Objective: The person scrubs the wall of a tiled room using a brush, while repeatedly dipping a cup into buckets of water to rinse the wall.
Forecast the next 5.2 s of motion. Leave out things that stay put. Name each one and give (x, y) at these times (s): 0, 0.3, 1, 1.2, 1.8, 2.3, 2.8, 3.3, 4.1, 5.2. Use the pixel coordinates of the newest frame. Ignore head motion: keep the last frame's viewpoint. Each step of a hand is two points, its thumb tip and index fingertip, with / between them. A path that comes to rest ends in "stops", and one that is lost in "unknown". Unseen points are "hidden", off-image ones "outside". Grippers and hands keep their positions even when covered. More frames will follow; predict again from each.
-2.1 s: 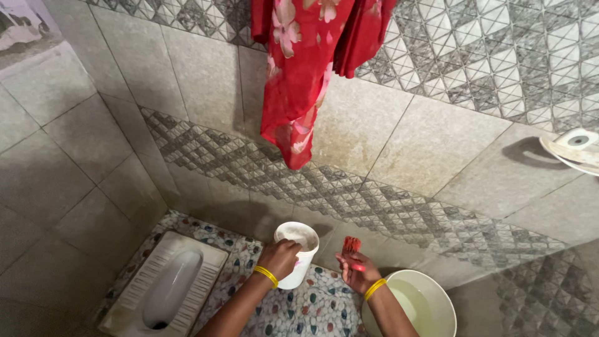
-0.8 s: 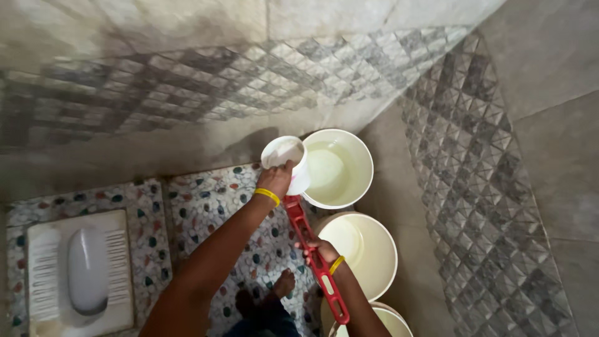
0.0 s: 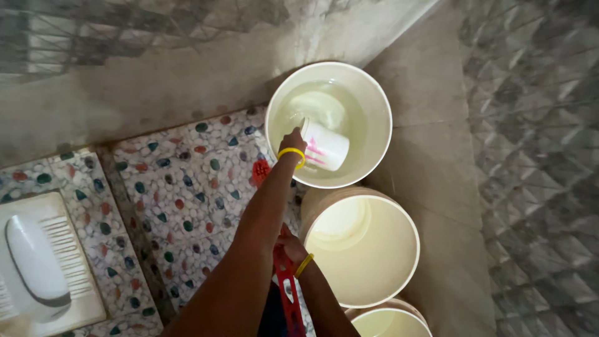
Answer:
white plastic cup with pink mark: (324, 146) (319, 148) (231, 179) (221, 161) (161, 181) (224, 110) (322, 128) (291, 111) (282, 99) (235, 57)
red long-handled scrub brush: (283, 257) (286, 261) (276, 253) (270, 250) (276, 244) (274, 239) (350, 216) (410, 166) (387, 146) (441, 66)
left hand: (303, 142)/(299, 134) (296, 131)/(295, 132) (240, 172)/(250, 163) (235, 152)/(245, 143) (172, 170)/(181, 158) (214, 129)/(228, 115) (328, 116)/(342, 111) (290, 117)/(304, 109) (275, 111)/(286, 103) (234, 52)/(249, 38)
right hand: (274, 239)/(273, 221) (275, 232)/(270, 224) (263, 242)/(269, 221) (259, 238)/(261, 219) (271, 238)/(265, 225) (268, 231)/(254, 228) (348, 195)/(343, 168) (412, 163)/(395, 153) (374, 159)/(370, 156) (439, 122)/(434, 107)

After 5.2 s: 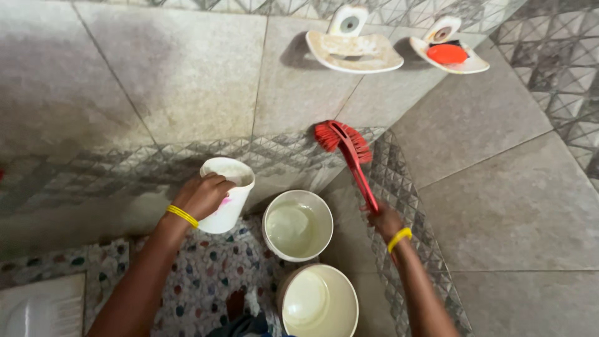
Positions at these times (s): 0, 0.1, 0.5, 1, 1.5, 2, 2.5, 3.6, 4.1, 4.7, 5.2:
white plastic cup with pink mark: (225, 195) (214, 201) (206, 203) (197, 200) (205, 180) (190, 160) (181, 194) outside outside (281, 6) outside
red long-handled scrub brush: (360, 180) (358, 174) (350, 133) (324, 142) (329, 113) (317, 98) (344, 153) outside outside outside outside
left hand: (224, 192)/(233, 184) (214, 203)/(222, 194) (203, 205)/(211, 197) (197, 205)/(205, 196) (206, 169)/(215, 163) (192, 159)/(196, 145) (179, 190)/(186, 180) outside outside outside outside
right hand: (368, 215)/(364, 205) (367, 209)/(361, 201) (352, 166)/(363, 158) (328, 162)/(335, 169) (327, 138)/(336, 148) (322, 127)/(327, 132) (361, 184)/(356, 180) outside/(512, 0) outside (473, 13)/(478, 13) (464, 14)/(472, 14)

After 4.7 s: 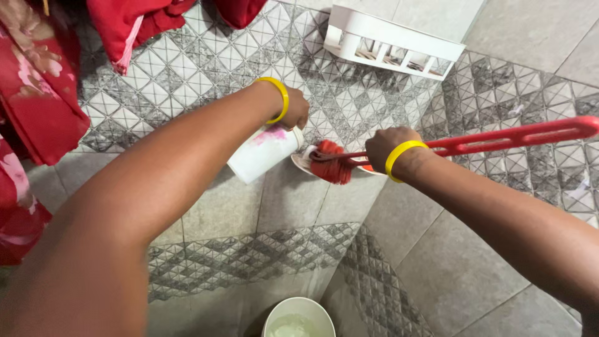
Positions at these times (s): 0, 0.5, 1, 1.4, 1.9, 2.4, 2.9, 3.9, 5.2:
white plastic cup with pink mark: (266, 151) (275, 130) (242, 122) (247, 124) (246, 122) (241, 126) (238, 125) (241, 145) (280, 144)
red long-handled scrub brush: (431, 148) (417, 148) (414, 168) (379, 167) (368, 168) (365, 168) (391, 174) (382, 173) (372, 183)
left hand: (285, 125)/(299, 126) (296, 107)/(313, 106) (244, 96)/(263, 90) (250, 97)/(265, 88) (249, 96)/(263, 86) (245, 98)/(261, 87) (237, 99)/(255, 88) (253, 119)/(271, 111) (302, 122)/(308, 123)
right hand: (380, 154)/(383, 154) (375, 155)/(379, 155) (404, 171)/(409, 175) (381, 186)/(379, 162) (376, 190)/(376, 166) (373, 183)/(372, 162) (386, 176)/(377, 154) (392, 196)/(395, 173) (387, 204)/(382, 182)

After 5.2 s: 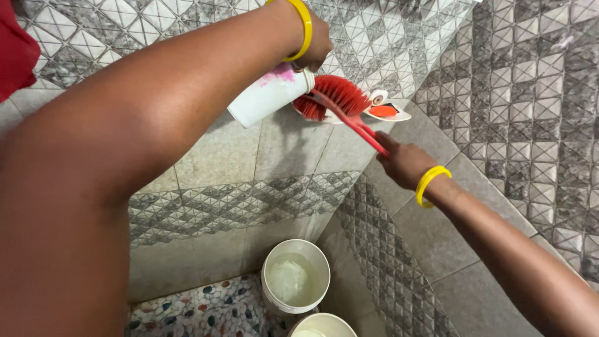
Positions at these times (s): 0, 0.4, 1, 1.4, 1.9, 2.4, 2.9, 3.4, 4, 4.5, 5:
white plastic cup with pink mark: (271, 91) (253, 91) (248, 95) (234, 125) (237, 201) (243, 212) (283, 162) (278, 197) (267, 190) (268, 193) (265, 202)
red long-handled scrub brush: (370, 137) (381, 133) (404, 129) (398, 128) (390, 132) (389, 136) (371, 135) (395, 136) (364, 135) (367, 134) (388, 137)
left hand: (295, 66)/(302, 67) (280, 66)/(296, 66) (271, 68)/(293, 66) (250, 101)/(269, 98) (235, 196)/(245, 185) (247, 211)/(251, 200) (292, 160)/(295, 147) (279, 181)/(287, 172) (275, 186)/(279, 176) (278, 189)/(283, 179) (271, 195)/(275, 186)
right hand: (383, 158)/(381, 136) (394, 153)/(392, 133) (426, 147)/(415, 126) (419, 143)/(410, 127) (414, 150)/(401, 128) (408, 160)/(404, 134) (399, 158)/(389, 133) (416, 155)/(404, 132) (391, 157)/(382, 131) (392, 155)/(383, 131) (407, 161)/(400, 136)

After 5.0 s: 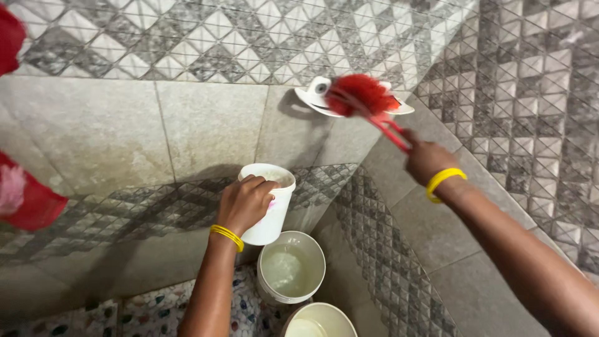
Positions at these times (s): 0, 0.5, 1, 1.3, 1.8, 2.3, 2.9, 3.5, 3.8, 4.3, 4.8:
white plastic cup with pink mark: (265, 204) (253, 207) (255, 215) (259, 218) (266, 216) (270, 223) (396, 111) (380, 111) (371, 100) (297, 94) (249, 102)
red long-handled scrub brush: (391, 131) (401, 134) (381, 138) (398, 137) (386, 136) (379, 141) (459, 137) (467, 134) (470, 137) (394, 127) (390, 123)
left hand: (271, 196)/(275, 187) (259, 200)/(263, 189) (261, 204)/(265, 195) (265, 208)/(269, 200) (271, 207)/(276, 198) (281, 215)/(288, 207) (413, 70)/(427, 66) (401, 69)/(410, 68) (386, 63)/(399, 59) (323, 46)/(329, 51) (268, 59)/(275, 58)
right hand: (411, 157)/(404, 130) (421, 159)/(413, 134) (406, 163)/(399, 136) (414, 163)/(406, 136) (408, 160)/(399, 134) (409, 165)/(401, 140) (472, 160)/(470, 138) (483, 154)/(479, 133) (484, 162)/(482, 143) (406, 152)/(404, 129) (410, 148)/(402, 128)

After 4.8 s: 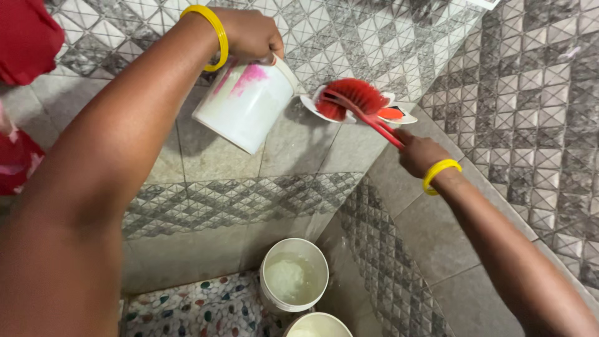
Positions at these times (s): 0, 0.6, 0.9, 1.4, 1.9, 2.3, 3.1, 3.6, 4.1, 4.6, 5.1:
white plastic cup with pink mark: (248, 103) (265, 89) (226, 146) (323, 183) (257, 259) (231, 297) (279, 283) (309, 283) (374, 226) (277, 277) (362, 266)
red long-handled scrub brush: (382, 128) (411, 140) (450, 140) (412, 247) (336, 320) (315, 332) (374, 321) (378, 317) (393, 319) (376, 313) (382, 327)
left hand: (266, 64)/(273, 64) (272, 53)/(276, 52) (252, 117)/(262, 113) (329, 162)/(334, 159) (264, 255)/(264, 250) (237, 299)/(237, 292) (282, 283)/(285, 277) (322, 275)/(328, 273) (367, 232)/(375, 226) (279, 276)/(284, 272) (366, 255)/(370, 257)
right hand: (401, 152)/(394, 133) (422, 165)/(423, 145) (449, 166)/(465, 147) (413, 274)/(419, 264) (328, 323)/(326, 323) (314, 336)/(311, 321) (363, 333)/(361, 325) (374, 334)/(372, 321) (388, 326)/(386, 307) (369, 326)/(369, 313) (371, 314)/(371, 301)

